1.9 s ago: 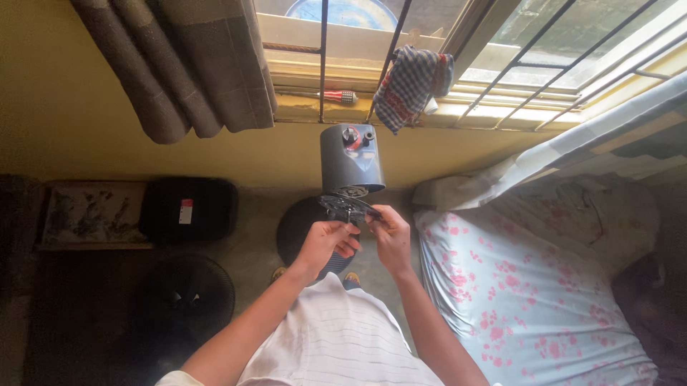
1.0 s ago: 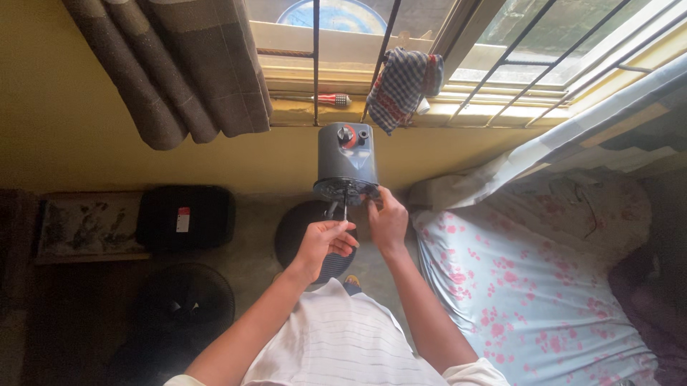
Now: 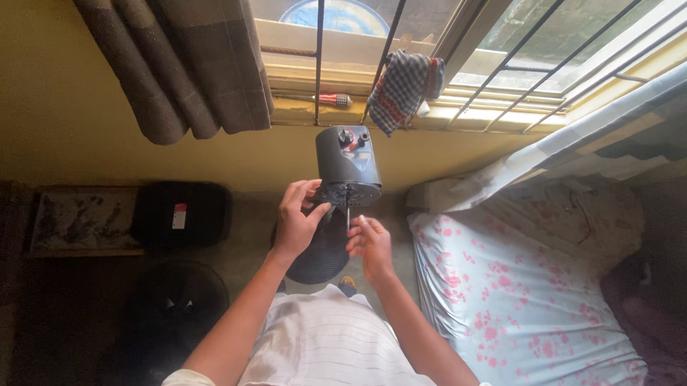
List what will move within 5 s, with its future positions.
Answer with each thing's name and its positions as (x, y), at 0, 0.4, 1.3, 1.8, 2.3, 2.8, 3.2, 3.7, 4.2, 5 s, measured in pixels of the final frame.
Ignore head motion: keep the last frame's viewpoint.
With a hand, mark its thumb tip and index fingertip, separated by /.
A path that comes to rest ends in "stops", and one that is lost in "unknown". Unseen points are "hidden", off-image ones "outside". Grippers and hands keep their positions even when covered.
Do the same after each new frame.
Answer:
round black perforated motor cover: (348, 194) (358, 209) (353, 205) (354, 206) (354, 204) (353, 203) (353, 208) (333, 246) (323, 252) (328, 249)
left hand: (325, 206)/(318, 182) (330, 213)/(336, 208) (330, 209)/(326, 204) (333, 209)/(332, 204) (333, 206)/(332, 201) (333, 207)/(333, 202) (332, 207)/(333, 199) (310, 237)/(311, 229) (304, 244)/(303, 235) (315, 243)/(315, 233)
right hand: (362, 218)/(354, 222) (362, 234)/(351, 236) (350, 227)/(349, 233) (346, 228)/(350, 233) (343, 225)/(351, 232) (341, 223)/(352, 230) (344, 222)/(353, 226) (353, 219)/(341, 230) (342, 231)/(331, 238) (358, 206)/(346, 219)

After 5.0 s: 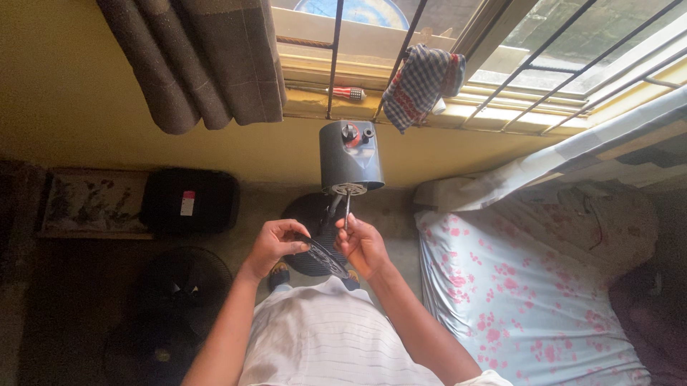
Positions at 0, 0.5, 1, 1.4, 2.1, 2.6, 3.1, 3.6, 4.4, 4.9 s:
round black perforated motor cover: (320, 255) (322, 257) (325, 259) (326, 258) (324, 262) (323, 264) (305, 248) (309, 240) (294, 257) (273, 258)
checkered cloth: (422, 85) (422, 85) (422, 85) (422, 85) (422, 85) (422, 85) (422, 85) (422, 85) (420, 81) (432, 61)
left hand: (307, 248)/(308, 238) (309, 250)/(310, 240) (310, 251)/(310, 242) (311, 250)/(312, 241) (310, 253)/(311, 244) (312, 256)/(312, 246) (310, 229)/(310, 225) (321, 193)/(314, 196) (323, 207)/(312, 210) (300, 196)/(302, 208)
right hand: (354, 213)/(341, 225) (349, 214)/(347, 228) (375, 213)/(355, 229) (372, 212)/(351, 227) (372, 211)/(362, 228) (368, 217)/(355, 234) (362, 220)/(353, 234) (352, 224)/(353, 234) (423, 86)/(438, 76) (462, 108)/(477, 88)

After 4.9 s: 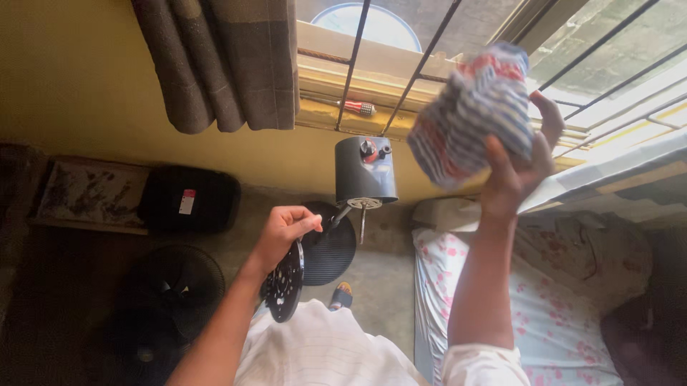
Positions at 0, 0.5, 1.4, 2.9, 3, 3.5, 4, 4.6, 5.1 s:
round black perforated motor cover: (286, 279) (343, 274) (379, 271) (369, 257) (371, 256) (388, 243) (427, 229) (361, 264) (360, 247)
checkered cloth: (474, 116) (377, 328) (398, 343) (387, 324) (388, 324) (378, 307) (340, 255) (343, 234) (339, 208)
left hand: (317, 219)/(317, 231) (332, 217)/(335, 226) (353, 217)/(353, 217) (311, 203)/(315, 190) (313, 214)/(296, 180) (336, 250)/(347, 244) (325, 248)/(325, 251) (340, 210)/(346, 213) (345, 213)/(351, 211)
right hand: (489, 153)/(504, 135) (343, 299)/(348, 289) (381, 291)/(380, 289) (369, 273)/(367, 273) (372, 273)/(369, 274) (393, 261)/(386, 245) (430, 246)/(430, 231) (372, 277)/(370, 271) (369, 260)/(362, 249)

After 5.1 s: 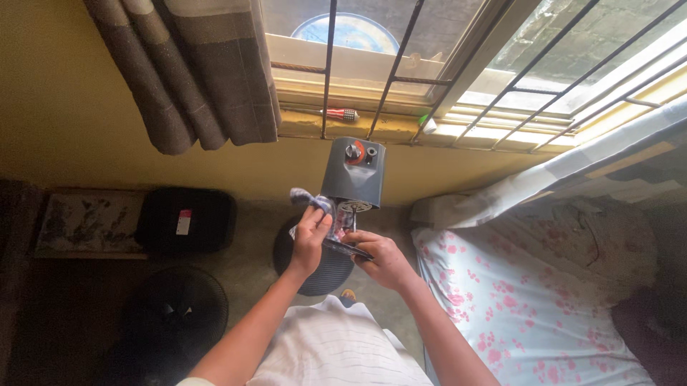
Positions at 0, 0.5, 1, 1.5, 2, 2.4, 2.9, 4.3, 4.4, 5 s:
round black perforated motor cover: (348, 249) (358, 251) (346, 250) (342, 256) (342, 264) (352, 263) (352, 266) (348, 267) (354, 271) (383, 275)
checkered cloth: (322, 212) (328, 211) (346, 226) (346, 230) (356, 231) (368, 229) (369, 236) (363, 245) (364, 247) (345, 265)
gray fan motor head with shaft: (353, 174) (353, 174) (356, 175) (358, 178) (356, 182) (355, 181) (355, 184) (360, 187) (360, 187) (351, 179)
left hand: (329, 216)/(335, 214) (359, 218)/(342, 218) (343, 204)/(339, 206) (342, 206)/(346, 215) (331, 220)/(347, 220) (339, 216)/(345, 211) (344, 215)/(371, 221) (352, 236)/(351, 219) (353, 239)/(347, 229) (356, 225)/(345, 234)
right hand: (358, 260)/(350, 250) (352, 259)/(350, 251) (354, 261)/(350, 251) (353, 266)/(348, 259) (354, 272)/(348, 264) (364, 272)/(358, 262) (362, 275)/(358, 267) (362, 273)/(352, 259) (370, 281)/(359, 264) (395, 286)/(391, 277)

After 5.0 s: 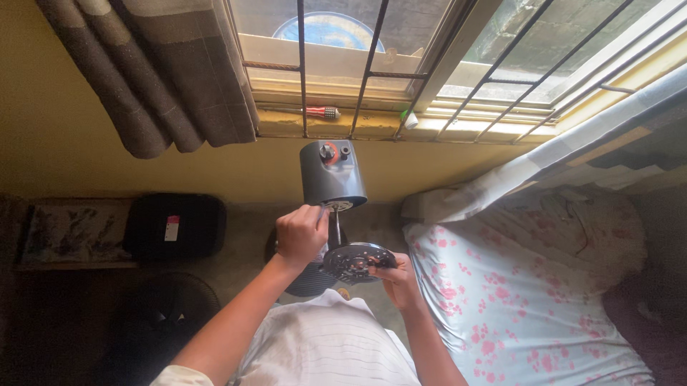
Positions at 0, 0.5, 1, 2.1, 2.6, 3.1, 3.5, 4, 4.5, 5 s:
round black perforated motor cover: (360, 262) (364, 227) (287, 207) (302, 276) (321, 283) (324, 284) (321, 285) (317, 285) (322, 285) (312, 283)
checkered cloth: (319, 253) (294, 270) (293, 262) (361, 241) (341, 215) (337, 218) (340, 224) (333, 229) (338, 230) (331, 236)
gray fan motor head with shaft: (332, 174) (332, 174) (332, 174) (332, 174) (324, 174) (315, 171) (313, 172) (313, 171) (319, 172) (314, 169)
left hand: (329, 212)/(318, 221) (293, 220)/(313, 218) (262, 222)/(276, 216) (314, 211)/(315, 228) (339, 228)/(333, 234) (337, 220)/(332, 228) (336, 220)/(329, 228) (334, 221)/(329, 231) (335, 222)/(329, 230) (327, 218)/(323, 229)
right hand: (371, 271)/(368, 263) (382, 232)/(376, 217) (342, 238)/(336, 241) (388, 211)/(391, 211) (348, 213)/(351, 198) (344, 206)/(341, 193) (340, 202)/(343, 192) (328, 211)/(333, 207) (335, 212)/(336, 206) (322, 201)/(322, 210)

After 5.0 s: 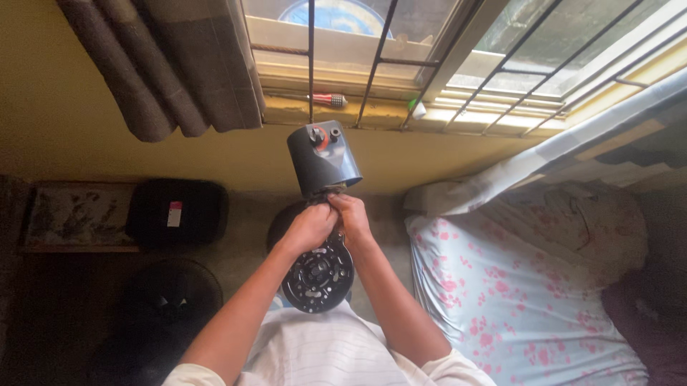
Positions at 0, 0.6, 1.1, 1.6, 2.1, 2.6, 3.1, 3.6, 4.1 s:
round black perforated motor cover: (318, 273) (297, 271) (332, 278) (338, 272) (285, 285) (281, 289) (288, 271) stops
checkered cloth: (339, 228) (331, 235) (345, 229) (349, 225) (405, 194) (399, 66) (396, 75) stops
left hand: (335, 209)/(330, 220) (320, 212)/(328, 219) (342, 214)/(348, 222) (344, 213)/(351, 220) (287, 222)/(293, 233) (277, 227)/(284, 237) (291, 212)/(296, 223) (295, 213)/(298, 225) (301, 214)/(304, 225)
right hand: (330, 192)/(330, 201) (340, 195)/(345, 200) (346, 235)/(337, 223) (350, 230)/(357, 229) (432, 130)/(437, 123) (388, 103)/(400, 65) (345, 207)/(328, 215) (348, 213)/(337, 222) (348, 217)/(346, 225)

